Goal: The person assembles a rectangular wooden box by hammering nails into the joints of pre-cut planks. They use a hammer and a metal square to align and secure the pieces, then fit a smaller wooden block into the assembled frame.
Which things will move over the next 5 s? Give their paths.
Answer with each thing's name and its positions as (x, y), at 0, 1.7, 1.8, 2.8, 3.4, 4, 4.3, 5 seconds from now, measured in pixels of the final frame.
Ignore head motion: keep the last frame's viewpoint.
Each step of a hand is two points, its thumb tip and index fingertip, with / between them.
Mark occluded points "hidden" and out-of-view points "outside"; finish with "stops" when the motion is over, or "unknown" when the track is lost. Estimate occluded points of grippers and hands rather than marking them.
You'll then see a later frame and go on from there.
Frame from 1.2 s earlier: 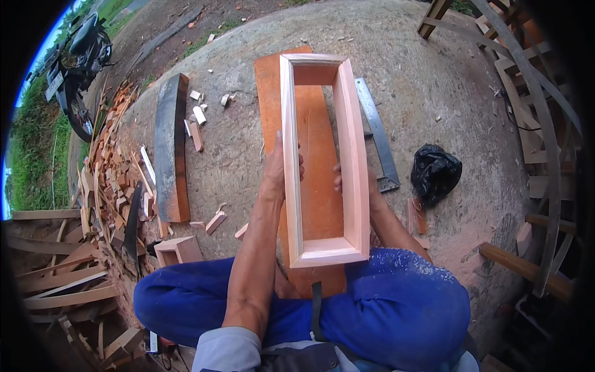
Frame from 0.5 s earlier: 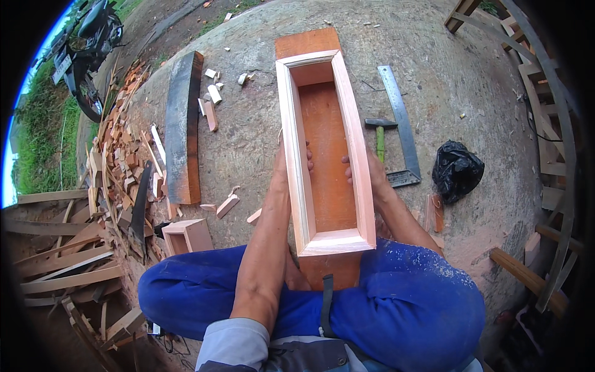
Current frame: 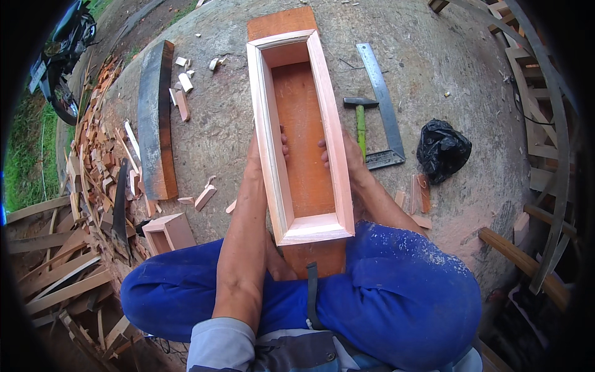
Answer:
long rectangular wooden box frame: (300, 138) (304, 135) (305, 134) (286, 80) (276, 75) (280, 73) (278, 56) (279, 51)
small metal nail: hidden hidden hidden hidden hidden hidden (460, 154) (326, 107)
left hand: (264, 119)/(280, 128) (265, 114)/(280, 126) (264, 111)/(279, 124) (249, 45)/(261, 48) (247, 54)/(253, 52) (261, 87)/(268, 90) (253, 65)/(248, 63) (300, 114)/(303, 105)
right hand: (343, 123)/(324, 131) (341, 122)/(331, 122) (342, 118)/(331, 118) (338, 81)/(337, 74) (442, 162)/(442, 158) (440, 160)/(442, 162) (444, 151)/(445, 145) (317, 99)/(314, 109)

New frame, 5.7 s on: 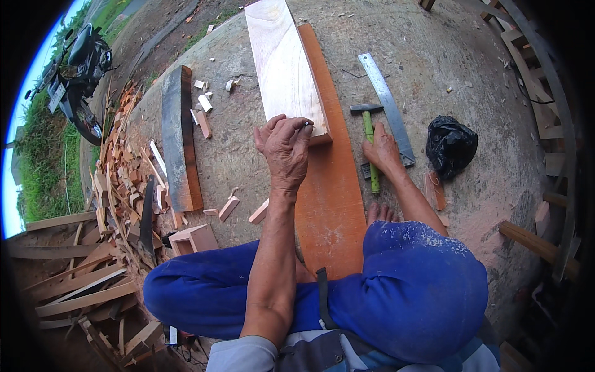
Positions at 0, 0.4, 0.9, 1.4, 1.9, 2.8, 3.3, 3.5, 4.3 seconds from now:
hammer with green handle: (370, 141) (383, 121) (355, 123) (348, 123) (345, 126) (347, 125) (399, 98) (342, 117) (338, 132)
left hand: (311, 128)/(309, 126) (313, 129)/(311, 125) (315, 127)/(316, 124) (315, 126)/(316, 125) (315, 129)/(316, 124) (291, 107)/(271, 92) (301, 104)/(260, 94) stops
right hand: (368, 140)/(375, 128) (381, 135)/(382, 111) (383, 151)/(361, 114) (386, 153)/(356, 114) (386, 151)/(357, 117) (384, 153)/(359, 115) (391, 142)/(371, 98) (391, 142)/(358, 105) (394, 154)/(350, 126)

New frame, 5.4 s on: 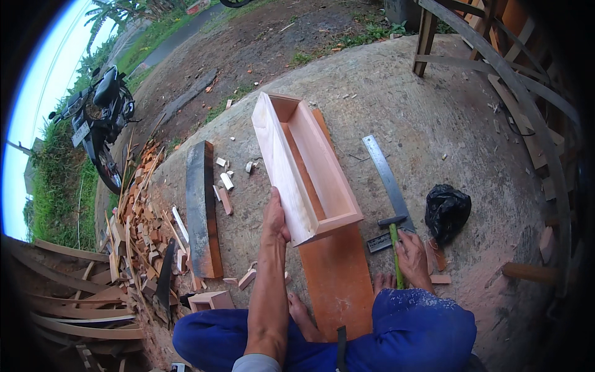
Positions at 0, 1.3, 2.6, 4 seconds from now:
long rectangular wooden box frame: (304, 167) (301, 172) (303, 155) (295, 165)
left hand: (274, 186)/(294, 189) (292, 167)/(282, 160) (310, 156)/(309, 155) (319, 211)/(320, 206)
right hand: (397, 243)/(399, 229) (370, 193)/(366, 187) (458, 209)/(460, 203) (395, 233)/(397, 220)

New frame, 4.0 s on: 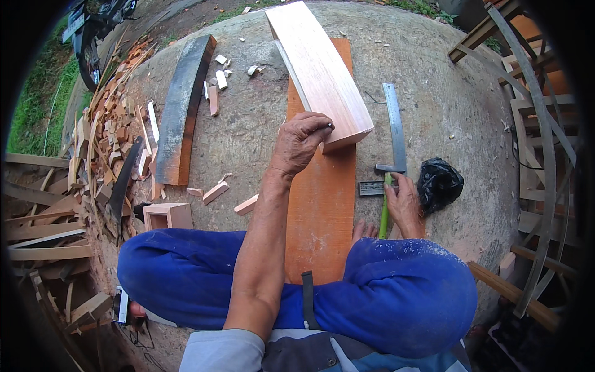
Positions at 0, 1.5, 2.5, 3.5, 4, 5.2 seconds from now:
long rectangular wooden box frame: (318, 74) (318, 74) (318, 71) (316, 71) (316, 71) (307, 89)
hammer with green handle: (386, 197) (361, 134) (347, 131) (360, 134) (368, 134) (392, 177)
left hand: (328, 131)/(330, 125) (329, 137)/(330, 128) (321, 91)/(327, 113) (322, 92)/(326, 114) (325, 94)/(328, 115) (292, 95)/(293, 97)
right hand: (390, 185)/(394, 173) (390, 172)/(373, 134) (395, 166)/(377, 124) (399, 167)/(393, 128) (394, 171)/(370, 138) (377, 189)/(378, 184)

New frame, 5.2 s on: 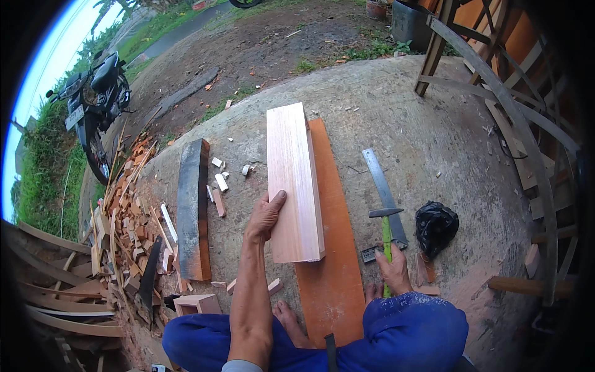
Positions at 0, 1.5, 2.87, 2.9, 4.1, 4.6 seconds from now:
long rectangular wooden box frame: (295, 182) (303, 174) (292, 162) stops
hammer with green handle: (387, 240) (349, 275) (355, 277) (355, 277) (352, 272) (374, 237)
left hand: (283, 192)/(285, 191) (276, 182)/(302, 163) (267, 195)/(264, 193) (264, 197)/(261, 194) (320, 203)/(319, 198) (320, 202)/(320, 199)
right hand: (377, 253)/(378, 247) (358, 292)/(359, 275) (444, 230)/(448, 224) (447, 230)/(451, 224) (358, 280)/(363, 268) (382, 256)/(380, 235)

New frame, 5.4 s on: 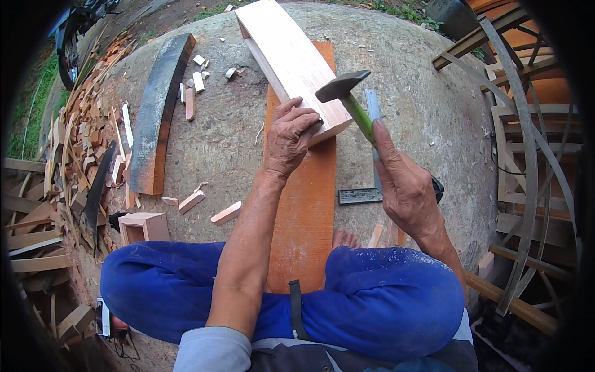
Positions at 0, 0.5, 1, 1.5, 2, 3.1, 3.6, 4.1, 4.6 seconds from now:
long rectangular wooden box frame: (293, 69) (293, 69) (294, 68) (294, 68) (295, 66) (290, 92) (291, 95) (298, 121) (299, 122)
hammer with green handle: (361, 118) (349, 129) (345, 124) (360, 114) (343, 136) (370, 208) (365, 205) (367, 143) (359, 74)
left hand: (320, 127)/(319, 117) (315, 123)/(316, 111) (310, 100)/(313, 113) (311, 100)/(314, 109) (313, 102)/(316, 111) (319, 137)/(304, 130) (271, 106)/(263, 90) (280, 129)/(268, 100) (278, 121)/(267, 92)
right hand: (376, 166)/(376, 123) (374, 167)/(368, 128) (383, 161)/(377, 118) (386, 162)/(392, 120) (380, 171)/(371, 135) (362, 225)/(371, 209) (361, 223)/(368, 206) (364, 155)/(367, 140) (356, 83)/(359, 69)

